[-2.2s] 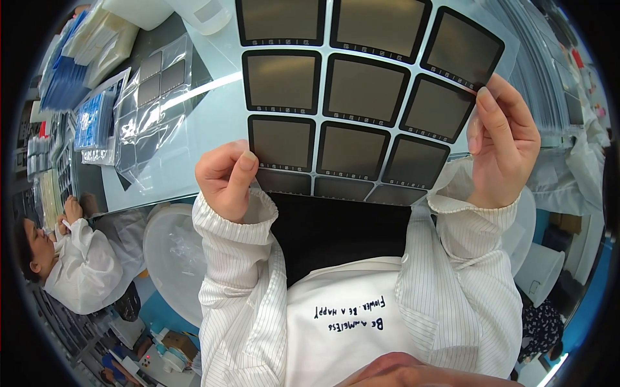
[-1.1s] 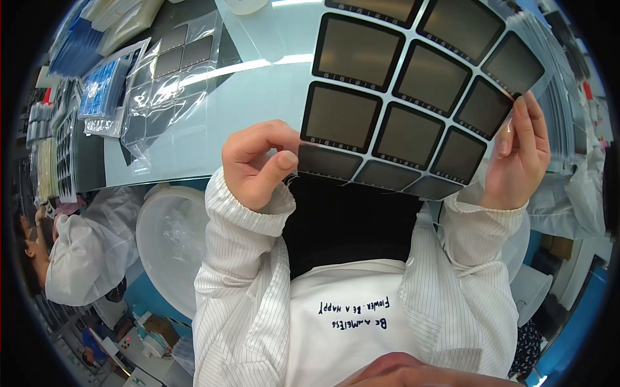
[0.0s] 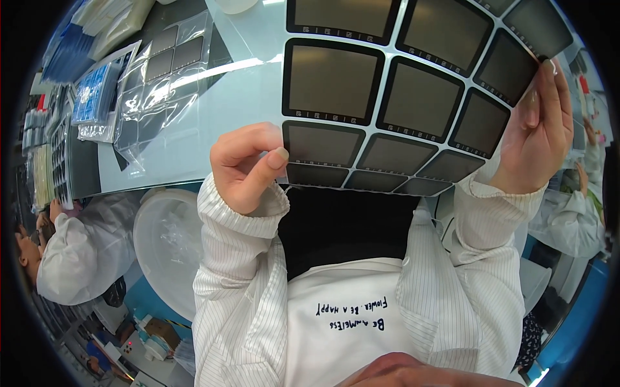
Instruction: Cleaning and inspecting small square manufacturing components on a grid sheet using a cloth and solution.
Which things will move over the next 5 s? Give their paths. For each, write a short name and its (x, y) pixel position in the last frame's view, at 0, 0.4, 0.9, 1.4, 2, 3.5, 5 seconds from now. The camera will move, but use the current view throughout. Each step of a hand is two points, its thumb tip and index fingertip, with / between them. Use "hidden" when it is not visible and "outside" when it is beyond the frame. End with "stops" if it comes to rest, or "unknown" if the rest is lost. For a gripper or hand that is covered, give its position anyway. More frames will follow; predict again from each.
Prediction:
clear grid sheet of dark square panels: (441, 37) (434, 30) (425, 31) (419, 26) (412, 34) (441, 39) (440, 39)
dark square panel: (374, 181) (374, 183) (377, 182) (384, 182) (383, 157) (386, 161) (393, 138)
left hand: (284, 156)/(286, 161) (273, 150)/(278, 159) (265, 146)/(273, 158) (253, 143)/(264, 153) (251, 140)/(263, 149) (292, 167)/(287, 172) (274, 140)/(294, 132)
right hand: (554, 85)/(547, 57) (553, 84)/(547, 56) (557, 88)/(549, 57) (556, 66)/(549, 50) unknown

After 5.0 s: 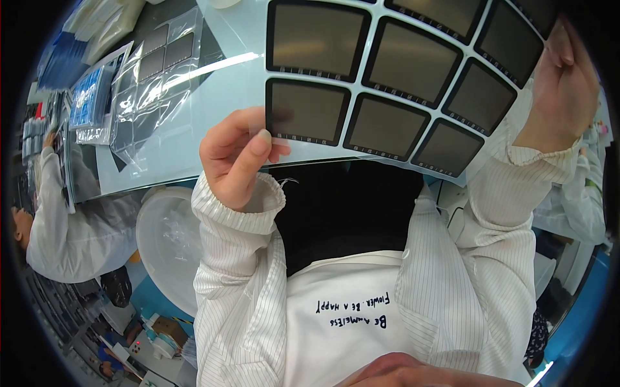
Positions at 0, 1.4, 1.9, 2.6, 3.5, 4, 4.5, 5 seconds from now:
clear grid sheet of dark square panels: (431, 19) (382, 78) (378, 78) (369, 123) (364, 99) (359, 67) (337, 65) (347, 55)
dark square panel: (386, 127) (381, 195) (378, 194) (374, 216) (376, 192) (363, 157) (340, 147) (201, 151)
left hand: (263, 135)/(285, 126) (280, 142)/(274, 170) (279, 146)/(263, 172) (297, 195)/(282, 217) (295, 172)/(291, 195) (373, 176)/(333, 176) (347, 164)/(319, 170) (194, 166)/(203, 180)

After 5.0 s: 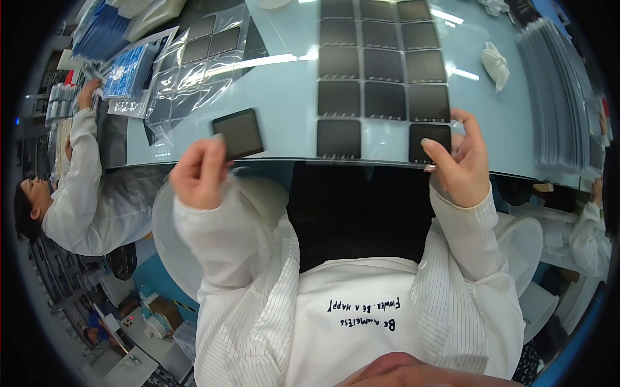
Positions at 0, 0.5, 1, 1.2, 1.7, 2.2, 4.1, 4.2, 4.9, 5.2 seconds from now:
mostly empty clear plastic backing sheet: (197, 74) (197, 74) (197, 74) (197, 74) (182, 109) (284, 209) (303, 210) (276, 184) (204, 71) (204, 71)
dark square panel: (201, 28) (201, 28) (201, 28) (201, 28) (205, 37) (335, 224) (413, 246) (440, 234) (389, 136) (388, 134)
left hand: (229, 147)/(235, 161) (215, 152)/(216, 154) (177, 142)/(181, 127) (176, 81)/(147, 84) (130, 102)/(146, 70) (217, 253)/(241, 141) (256, 210)/(263, 209) (214, 176)/(222, 174) (143, 102)/(128, 90) (280, 137)/(288, 111)
right hand: (425, 142)/(438, 114) (430, 141)/(441, 106) (433, 142)/(442, 108) (430, 141)/(442, 106) (464, 168)/(483, 133) (339, 212)/(360, 110) (417, 273)/(396, 219) (433, 263)/(416, 206) (393, 160)/(402, 133) (394, 156)/(403, 133)

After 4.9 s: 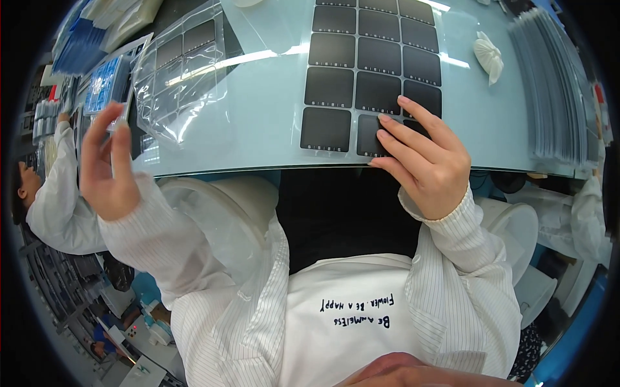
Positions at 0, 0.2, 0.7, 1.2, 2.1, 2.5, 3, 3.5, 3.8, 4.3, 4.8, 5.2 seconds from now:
crumpled white cloth: (487, 57) (487, 57) (487, 57) (485, 54) (413, 49) (370, 52) (312, 105) (302, 136) outside (313, 49) outside (424, 4)
left hand: (119, 118)/(104, 107) (260, 144)/(266, 117) (289, 129)/(310, 92) (284, 126)/(300, 91) (284, 123)/(296, 87) (283, 125)/(291, 85) (255, 117)/(231, 77) (263, 130)/(239, 86) (278, 125)/(266, 85) (277, 134)/(270, 100) (280, 128)/(289, 100) (280, 122)/(292, 100)
right hand: (382, 160)/(390, 132) (382, 155)/(391, 132) (378, 166)/(383, 130) (504, 66)/(518, 52) (390, 44)/(401, 39) (378, 64)/(387, 48) (329, 103)/(330, 79) (324, 116)/(315, 90) (374, 2)/outside (316, 29)/(322, 12) outside (406, 19)/(414, 11)

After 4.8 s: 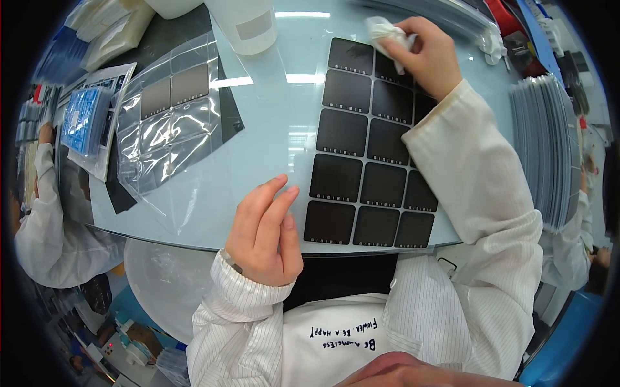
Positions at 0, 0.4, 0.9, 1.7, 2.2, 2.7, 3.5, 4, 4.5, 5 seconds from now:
crumpled white cloth: (387, 37) (434, 72) (437, 109) (456, 77) (420, 74) (424, 55) (378, 241) (374, 233) (424, 219) (465, 177)
right hand: (377, 50)/(386, 36) (414, 91)/(423, 81) (427, 125)/(438, 113) (444, 82)/(455, 74) (414, 83)/(425, 70) (414, 55)/(428, 48) (386, 236)/(391, 220) (378, 229)/(386, 210) (418, 227)/(428, 214) (454, 175)/(468, 163)

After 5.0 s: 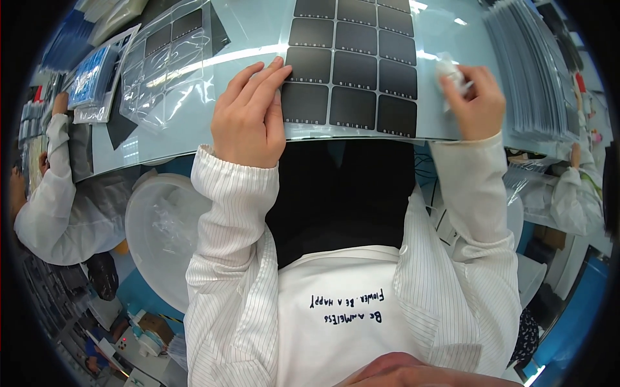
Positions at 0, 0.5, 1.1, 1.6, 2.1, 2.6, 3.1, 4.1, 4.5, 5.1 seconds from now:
clear grid sheet of dark square panels: (356, 39) (356, 39) (360, 41) (426, 30) (571, 71) (561, 67) stops
dark square panel: (353, 107) (353, 107) (363, 114) (469, 97) (571, 124) (564, 123) hidden hidden hidden hidden
crumpled white cloth: (451, 77) (473, 62) stops
clear grid sheet of dark square panels: hidden hidden hidden hidden outside outside outside outside outside (297, 155)
left hand: (270, 94)/(284, 72) (268, 112)/(288, 75) (273, 114)/(289, 73) (284, 114)/(278, 69) (284, 114)/(280, 70) (285, 114)/(280, 74) (287, 116)/(282, 76) (289, 102)/(285, 74) (290, 102)/(287, 76) (272, 110)/(271, 87)
right hand: (441, 79)/(453, 68) (499, 111)/(476, 88) (424, 139)/(416, 106) (503, 101)/(508, 84) (593, 140)/(595, 144) (586, 129)/(586, 136) outside outside outside (405, 135)/(391, 127)

